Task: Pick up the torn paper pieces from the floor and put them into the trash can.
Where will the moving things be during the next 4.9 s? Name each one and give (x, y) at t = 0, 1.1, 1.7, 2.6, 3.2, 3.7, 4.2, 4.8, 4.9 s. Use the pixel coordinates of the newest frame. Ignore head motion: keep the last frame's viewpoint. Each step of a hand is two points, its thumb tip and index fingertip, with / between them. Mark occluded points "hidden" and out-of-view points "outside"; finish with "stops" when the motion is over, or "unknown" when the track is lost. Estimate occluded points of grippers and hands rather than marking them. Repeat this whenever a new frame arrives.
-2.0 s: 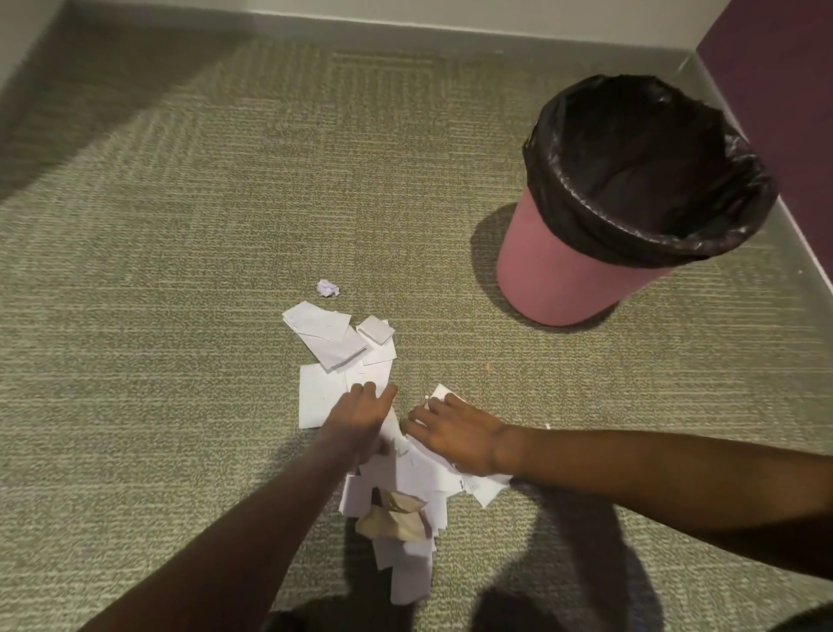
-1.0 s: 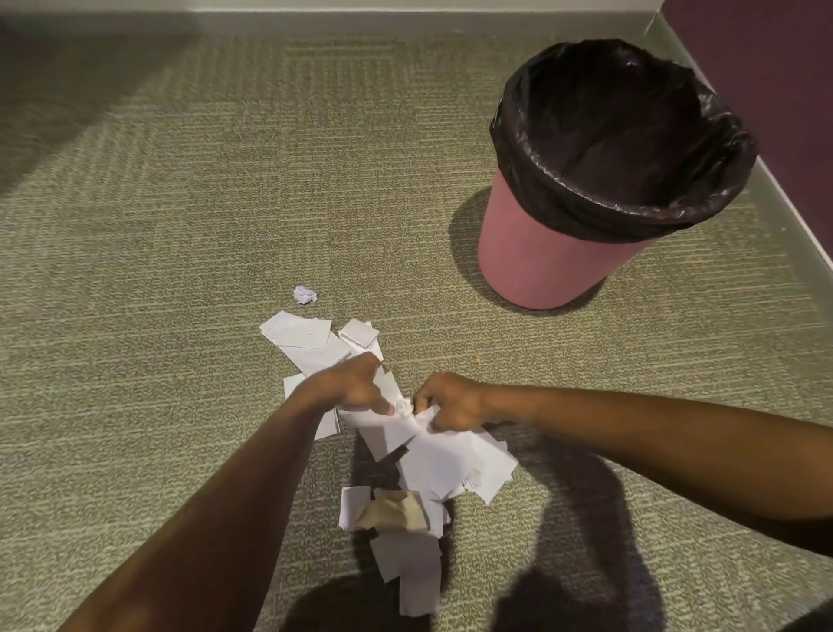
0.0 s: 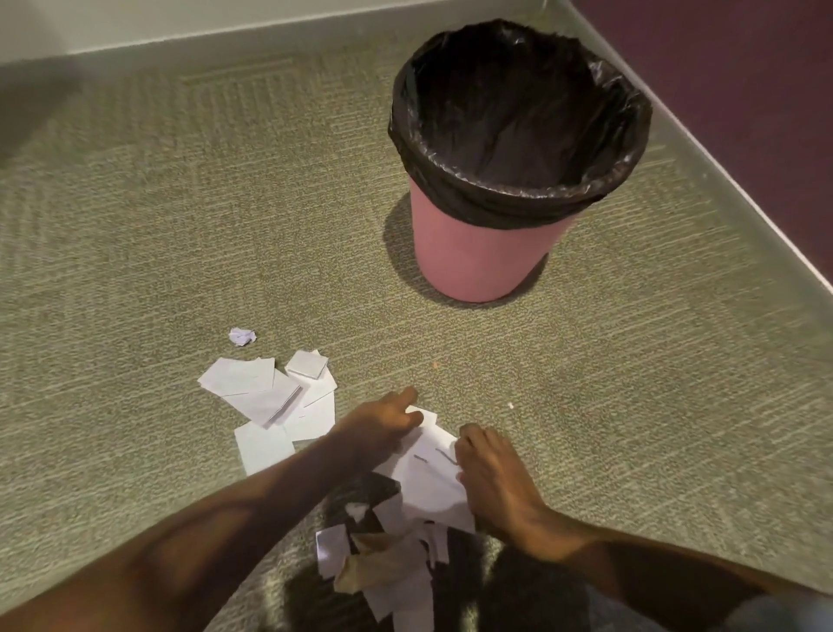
bunch of white paper pieces: (410, 443) (534, 30) hidden hidden hidden hidden hidden hidden hidden
bunch of white paper pieces: (436, 489) (420, 499) (411, 498) (559, 29) (515, 131) (496, 162) hidden hidden hidden
bunch of folded white paper scraps: (277, 391) (277, 391) (277, 391) (287, 388) (276, 393) (293, 378) (297, 281) (527, 105) (520, 163)
left hand: (389, 441)/(404, 431) (539, 40)/(538, 3) outside (312, 413)/(317, 361) (305, 402)/(318, 377) (306, 386)/(319, 375) (272, 261)/(284, 256) (519, 85)/(505, 63) (531, 89)/(512, 69)
right hand: (470, 480)/(462, 466) (450, 488)/(440, 474) (421, 537)/(428, 491) (506, 29)/(525, 13) (512, 150)/(536, 119) (484, 129)/(519, 140) (534, 62)/(523, 72) (559, 134)/(548, 140) (558, 144)/(548, 149)

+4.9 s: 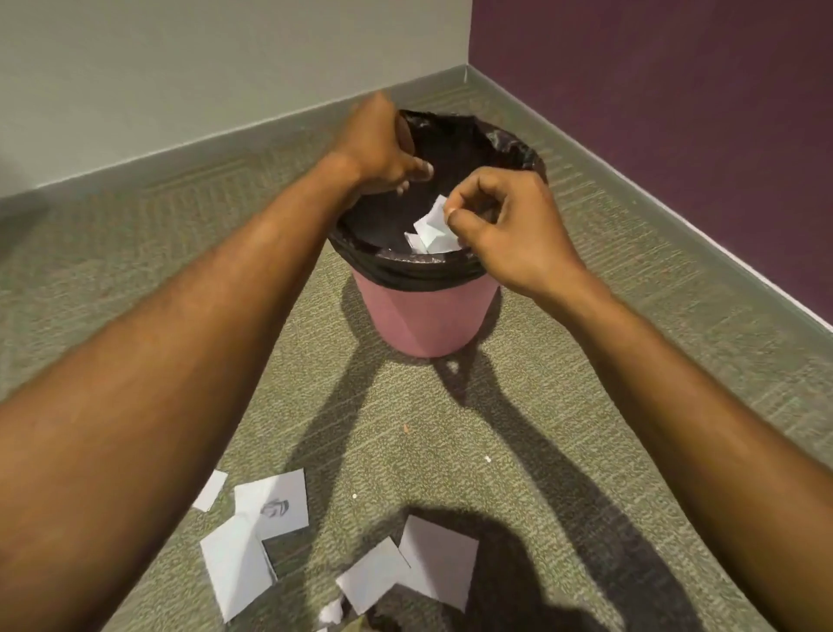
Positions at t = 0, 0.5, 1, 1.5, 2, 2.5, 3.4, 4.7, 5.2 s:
small white paper piece: (210, 490) (210, 490) (203, 479) (214, 481) (214, 479) (200, 448) (169, 499) hidden (417, 132)
white paper piece with drawing: (272, 504) (272, 504) (261, 512) (259, 518) (265, 507) (278, 491) (248, 536) (215, 189) (464, 187)
folded white paper sheet: (237, 566) (237, 566) (237, 566) (237, 566) (237, 566) (237, 566) (223, 580) (128, 224) (423, 204)
left hand: (429, 167)/(411, 152) (223, 333)/(224, 329) (207, 499)/(178, 474) (214, 493)/(186, 476) (209, 493)/(187, 461) (201, 456)/(196, 442) (176, 507)/(167, 513) unknown
right hand: (452, 214)/(444, 220) (304, 431)/(299, 428) (263, 520)/(261, 477) (274, 491)/(248, 476) (263, 484)/(246, 464) (268, 475)/(268, 450) (230, 520)/(230, 501) (251, 150)/(242, 142) (457, 145)/(447, 141)

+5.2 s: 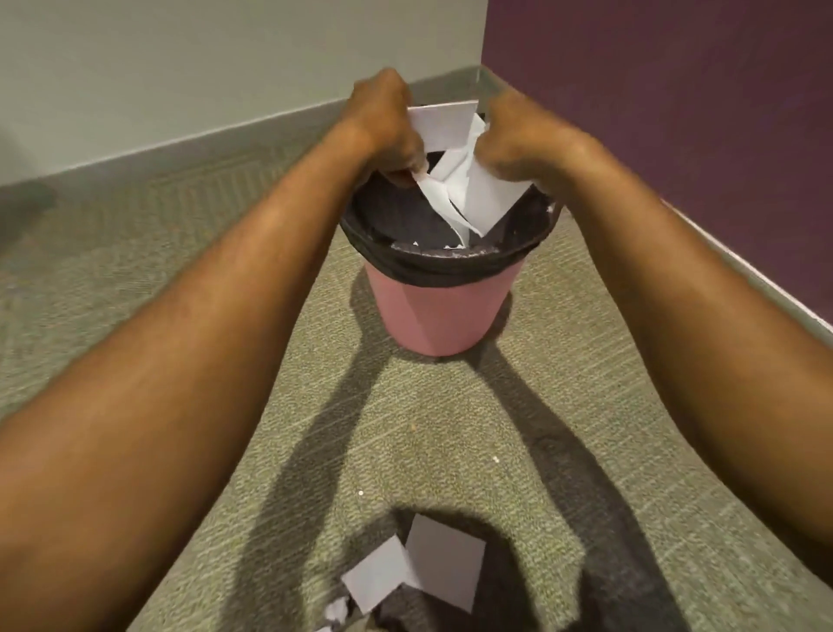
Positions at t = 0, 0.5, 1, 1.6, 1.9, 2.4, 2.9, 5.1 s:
white rectangular paper piece: (377, 573) (377, 573) (377, 573) (386, 574) (390, 575) (394, 578) (417, 599) (340, 471)
large white square paper: (444, 562) (444, 562) (444, 562) (434, 578) (432, 572) (438, 572) (442, 565) hidden
crumpled brown paper: outside outside outside outside outside outside outside (361, 504)
left hand: (424, 174)/(405, 124) (393, 117)/(380, 143) (407, 463)/(386, 467) outside/(380, 533) outside/(395, 536) (382, 587)/(384, 570) (407, 606)/(412, 589) (366, 512)/(360, 496)
right hand: (481, 140)/(469, 136) (467, 157)/(468, 163) (428, 458)/(447, 451) (441, 541)/(437, 540) (443, 543)/(435, 551) (457, 550)/(422, 509) (449, 567)/(418, 518) unknown

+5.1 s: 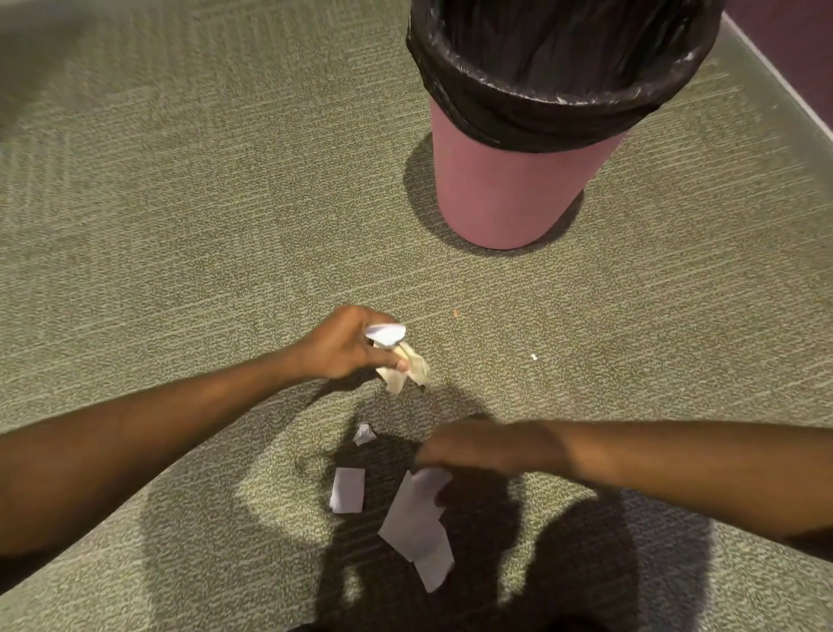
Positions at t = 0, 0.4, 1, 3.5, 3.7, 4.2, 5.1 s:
white rectangular paper piece: (385, 335) (402, 313) (399, 272) hidden hidden hidden hidden
crumpled brown paper: (404, 366) (424, 350) (433, 307) hidden hidden hidden hidden
overlapping white paper pieces: (419, 524) (419, 511) (420, 493) hidden hidden hidden hidden
small folded white paper: (348, 490) (348, 490) (348, 490) (348, 490) hidden hidden outside
white paper strip: hidden hidden hidden hidden hidden (424, 459) (482, 112)
tiny crumpled white scrap: (363, 434) (363, 434) (363, 434) hidden hidden hidden outside
left hand: (406, 375)/(402, 360) (426, 355)/(412, 344) (434, 312)/(410, 305) unknown

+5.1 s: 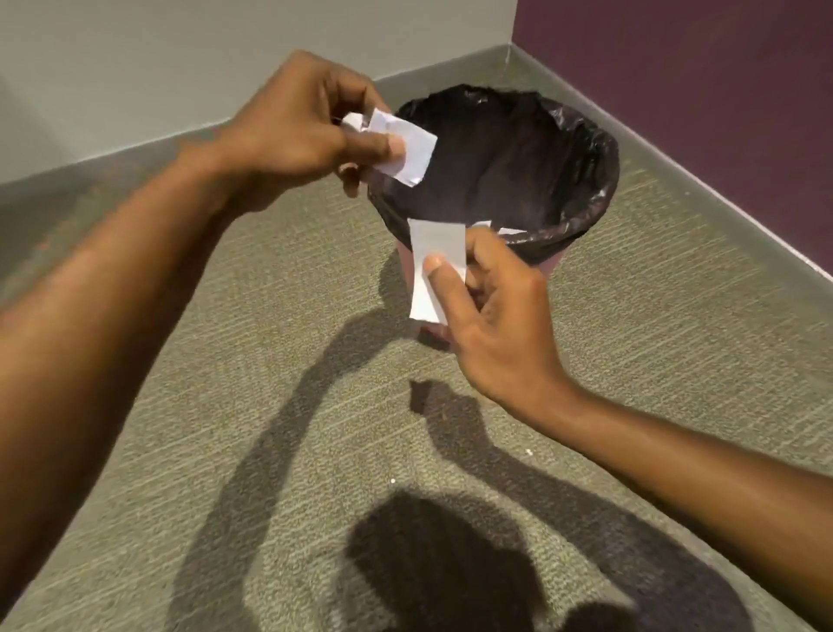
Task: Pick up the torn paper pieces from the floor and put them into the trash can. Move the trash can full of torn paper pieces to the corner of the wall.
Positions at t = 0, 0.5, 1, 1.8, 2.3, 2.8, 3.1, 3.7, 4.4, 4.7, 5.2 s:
pink trash can with black liner: (488, 208) (488, 208) (488, 208) (485, 215) (486, 211) (502, 134) outside hidden hidden hidden outside
white paper strip: (437, 270) (534, 156) hidden hidden hidden hidden hidden hidden hidden hidden hidden
left hand: (406, 160)/(401, 161) (470, 198)/(472, 171) (428, 162)/(433, 152) (382, 163)/(385, 177) (380, 168)/(388, 172) (355, 102)/(361, 107) outside unknown
right hand: (439, 250)/(445, 261) (541, 142)/(537, 164) (562, 121)/(547, 151) (599, 163)/(605, 173) (609, 165)/(626, 157) (664, 84)/(670, 92) outside unknown

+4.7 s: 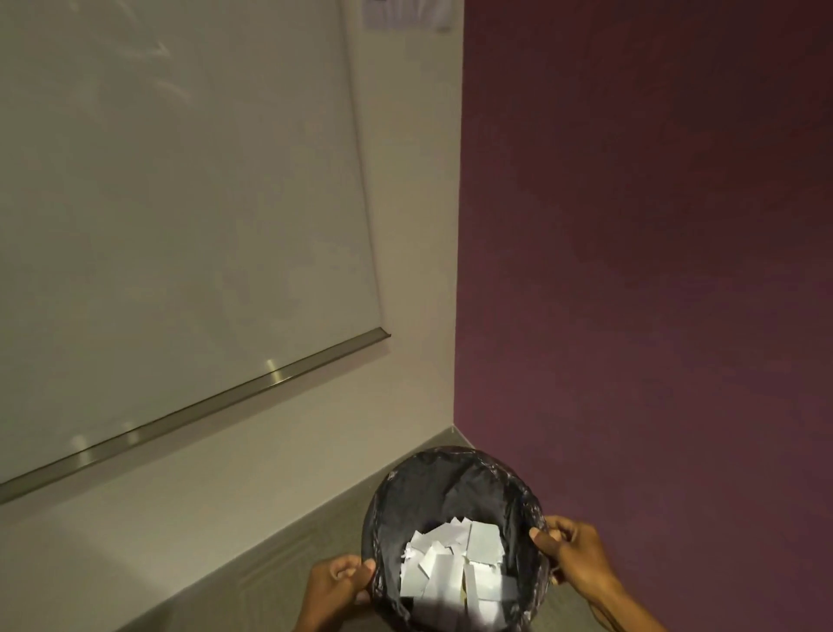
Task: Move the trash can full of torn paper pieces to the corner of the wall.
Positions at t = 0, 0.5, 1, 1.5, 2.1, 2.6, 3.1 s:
pink trash can with black liner: (456, 545) (448, 464) (448, 428) (442, 443) (442, 464) stops
left hand: (381, 564)/(371, 584) (381, 470)/(385, 473) (396, 437)/(399, 441) (401, 454)/(403, 453) (408, 472)/(409, 473) stops
right hand: (535, 537)/(533, 541) (507, 452)/(516, 455) (498, 417)/(502, 417) (481, 435)/(487, 432) (475, 460)/(479, 461) stops

